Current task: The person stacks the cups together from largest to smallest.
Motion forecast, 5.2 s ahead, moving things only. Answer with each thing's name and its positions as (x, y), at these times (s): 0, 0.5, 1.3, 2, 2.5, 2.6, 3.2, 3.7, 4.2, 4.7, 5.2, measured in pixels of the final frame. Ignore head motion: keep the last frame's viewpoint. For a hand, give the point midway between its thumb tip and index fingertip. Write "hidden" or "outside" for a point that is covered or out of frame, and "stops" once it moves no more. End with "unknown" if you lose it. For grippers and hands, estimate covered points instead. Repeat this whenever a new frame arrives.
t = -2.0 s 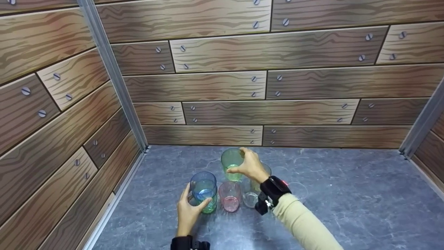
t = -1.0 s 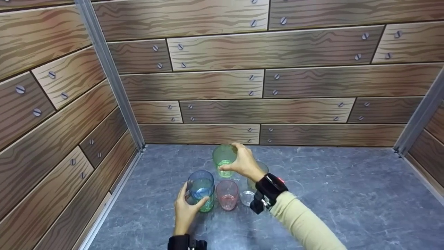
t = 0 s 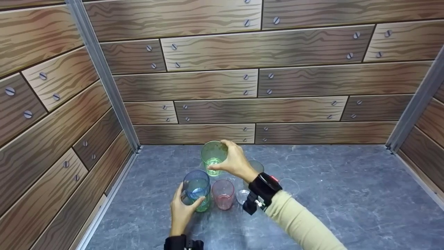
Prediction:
green translucent cup: (214, 158) (209, 160) (203, 164) (198, 169) (196, 173) (195, 174) (196, 178) (196, 180) (196, 183) (197, 186) (198, 189)
nested blue and green cups: (198, 190) (198, 190) (197, 193) (198, 196) (198, 198) (198, 199) (199, 200) (199, 201) (200, 204) (201, 207) (201, 210)
right hand: (221, 157) (216, 159) (210, 163) (206, 167) (203, 171) (203, 171) (203, 176) (203, 178) (204, 182) (204, 187) (205, 189)

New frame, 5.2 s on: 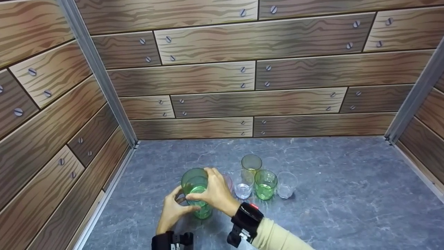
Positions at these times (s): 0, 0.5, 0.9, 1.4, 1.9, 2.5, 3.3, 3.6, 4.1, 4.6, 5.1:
right hand: (203, 184) (207, 185) (211, 186) (218, 187) (222, 188) (229, 185) (227, 186) (226, 186) (225, 183) (227, 178) (228, 176)

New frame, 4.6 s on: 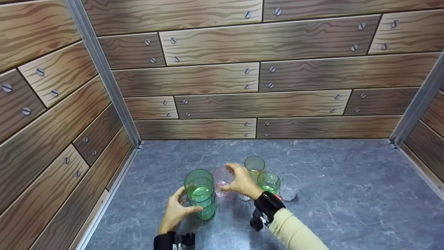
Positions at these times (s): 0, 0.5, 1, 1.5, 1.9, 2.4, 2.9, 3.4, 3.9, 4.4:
green translucent cup: (200, 185) (203, 186) (207, 187) (215, 190) stops
nested blue and green cups: (204, 206) (207, 207) (211, 209) (218, 212) stops
pink translucent cup: (223, 181) (225, 178) (229, 175) (234, 170) (238, 168) (240, 165) (240, 166) (242, 164) (239, 162) (238, 162)
left hand: (203, 194) (207, 196) (211, 196) (219, 199) (220, 200) (221, 201) (221, 201) (221, 200) (221, 198) (222, 191)
right hand: (229, 179) (231, 177) (234, 174) (240, 170) (243, 167) (245, 165) (246, 165) (247, 163) (244, 162) (243, 161)

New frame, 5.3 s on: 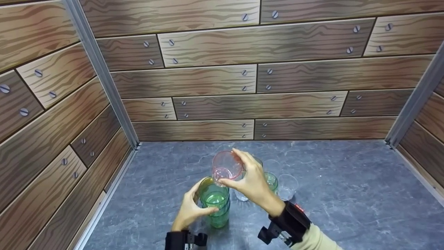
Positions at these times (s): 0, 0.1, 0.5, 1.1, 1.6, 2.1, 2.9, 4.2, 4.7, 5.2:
pink translucent cup: (227, 167) (227, 169) (222, 174) (219, 181) (218, 183) (217, 185) (215, 190) stops
right hand: (233, 167) (232, 168) (228, 173) (225, 179) (223, 182) (222, 184) (220, 187) stops

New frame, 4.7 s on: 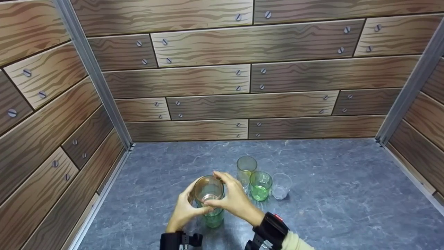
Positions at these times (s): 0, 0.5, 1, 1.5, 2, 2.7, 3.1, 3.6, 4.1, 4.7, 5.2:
right hand: (216, 188) (216, 188) (217, 188) (221, 184) (227, 178) (232, 178) (237, 175) (242, 180) stops

